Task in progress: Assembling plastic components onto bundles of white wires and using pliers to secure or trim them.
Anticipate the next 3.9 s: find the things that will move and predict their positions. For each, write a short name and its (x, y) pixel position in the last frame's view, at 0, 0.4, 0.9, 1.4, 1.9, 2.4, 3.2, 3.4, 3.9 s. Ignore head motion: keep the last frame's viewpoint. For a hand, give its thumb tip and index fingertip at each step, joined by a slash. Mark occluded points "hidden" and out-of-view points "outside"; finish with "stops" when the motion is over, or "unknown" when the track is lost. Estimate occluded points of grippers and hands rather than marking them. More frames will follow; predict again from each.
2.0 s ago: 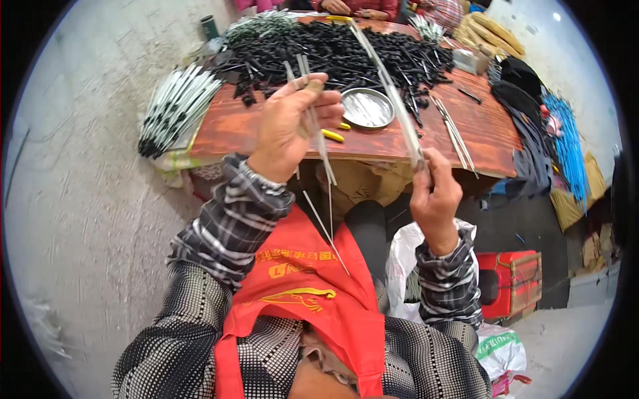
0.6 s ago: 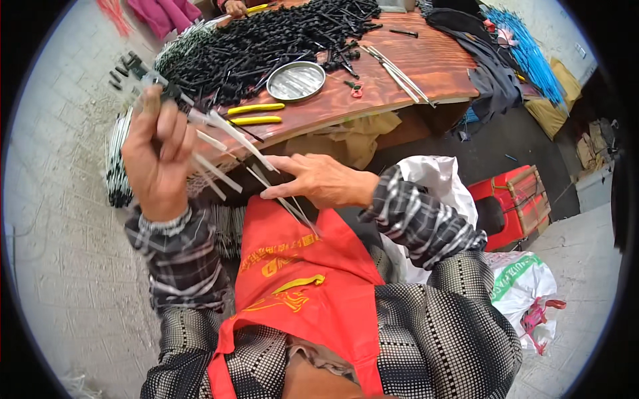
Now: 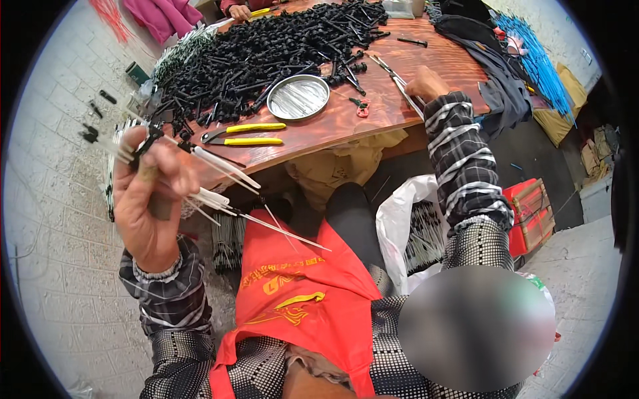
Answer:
white umbrella rib assembly with black hub: (185, 165) (186, 159) (217, 163) (232, 162) (226, 162) (213, 148) (181, 235) (199, 180) (222, 244)
white folding umbrella rib: (401, 86) (415, 74) (391, 85) (291, 120) (266, 137) (251, 153) (223, 240) (240, 189) hidden
left hand: (141, 160)/(146, 126) (166, 140)/(177, 117) (209, 132)/(223, 112) (222, 120)/(233, 104) (217, 116)/(222, 104) (192, 104)/(207, 87) (130, 230)/(129, 177) (126, 239)/(117, 195) (206, 286)/(213, 278)
right hand: (410, 92)/(420, 87) (425, 70)/(428, 72) (393, 91)/(391, 93) (310, 140)/(312, 140) (274, 160)/(270, 158) (278, 185)/(269, 177) (288, 230)/(294, 191) (255, 222)/(258, 181) (281, 198)/(294, 191)

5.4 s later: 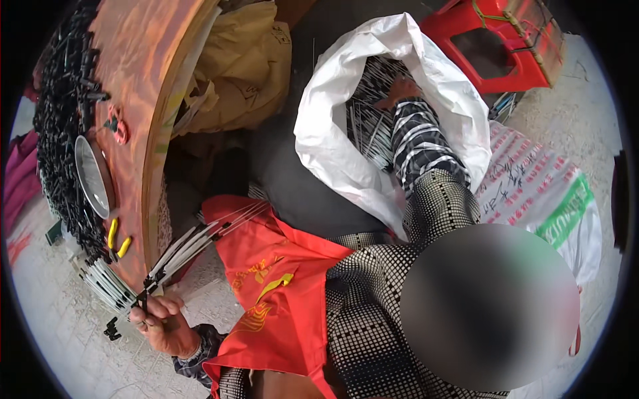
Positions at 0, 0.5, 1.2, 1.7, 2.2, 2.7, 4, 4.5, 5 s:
white umbrella rib assembly with black hub: (168, 264) (169, 248) (170, 244) (171, 247) (170, 243) (169, 247) (171, 244) (169, 259) (164, 288)
bundle of white ribs with black fittings: (379, 105) (379, 105) (379, 105) (379, 105) (379, 105) (379, 105) (396, 102) (399, 99) (420, 176)
left hand: (150, 323)/(142, 312) (145, 307)/(136, 289) (147, 301)/(141, 288) (153, 301)/(144, 293) (147, 297)/(144, 286) (148, 301)/(145, 290) (149, 295)/(149, 289) (156, 309)/(150, 295) (160, 318)/(155, 308)
right hand: (380, 104)/(402, 73) (373, 112)/(386, 87) (351, 132)/(378, 106) (386, 110)/(390, 85) (376, 116)/(384, 102) (389, 108)/(396, 91) (383, 105)/(390, 99) (392, 110)/(403, 100) (422, 138)/(440, 119)

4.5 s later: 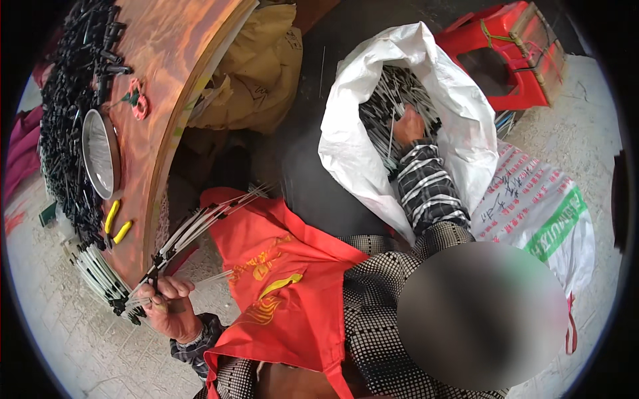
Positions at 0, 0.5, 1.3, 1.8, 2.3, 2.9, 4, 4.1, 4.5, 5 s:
white umbrella rib assembly with black hub: (172, 249) (165, 280) (167, 294) (176, 293) (175, 290) (177, 288) (176, 287) stops
bundle of white ribs with black fittings: (405, 108) (434, 171) hidden hidden hidden hidden (90, 8) stops
small red-handled scissors: (137, 99) (137, 99) (137, 99) (137, 99) (137, 99) (137, 99) (163, 84) (149, 83) (106, 84) (75, 88)
left hand: (155, 302)/(149, 287) (158, 313)/(153, 302) (167, 298)/(163, 293) (178, 297)/(176, 292) (179, 297)/(178, 289) (182, 297)/(181, 289) (181, 291)/(180, 286) (181, 291)/(180, 287) (174, 289)/(172, 283) (186, 294)/(182, 289)
right hand: (394, 119)/(404, 110) (425, 144)/(443, 128) unknown

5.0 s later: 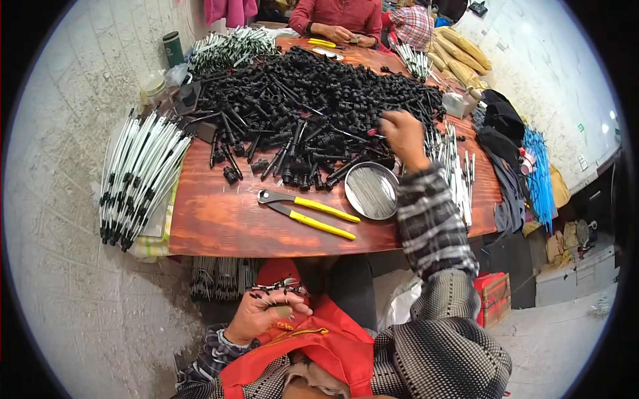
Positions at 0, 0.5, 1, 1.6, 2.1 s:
white umbrella rib assembly with black hub: (280, 291) (311, 295) (304, 293) stops
small red-handled scissors: (373, 132) (418, 181) (417, 179) (393, 161) (362, 139)
left hand: (292, 309)/(300, 302) (326, 311)/(335, 306) (321, 310)/(329, 304) (314, 311)/(321, 303) (311, 310)/(320, 302)
right hand: (385, 123)/(386, 119) (431, 156)/(434, 154) (422, 178)/(422, 174) (341, 128)/(340, 121) (439, 168)/(443, 166)

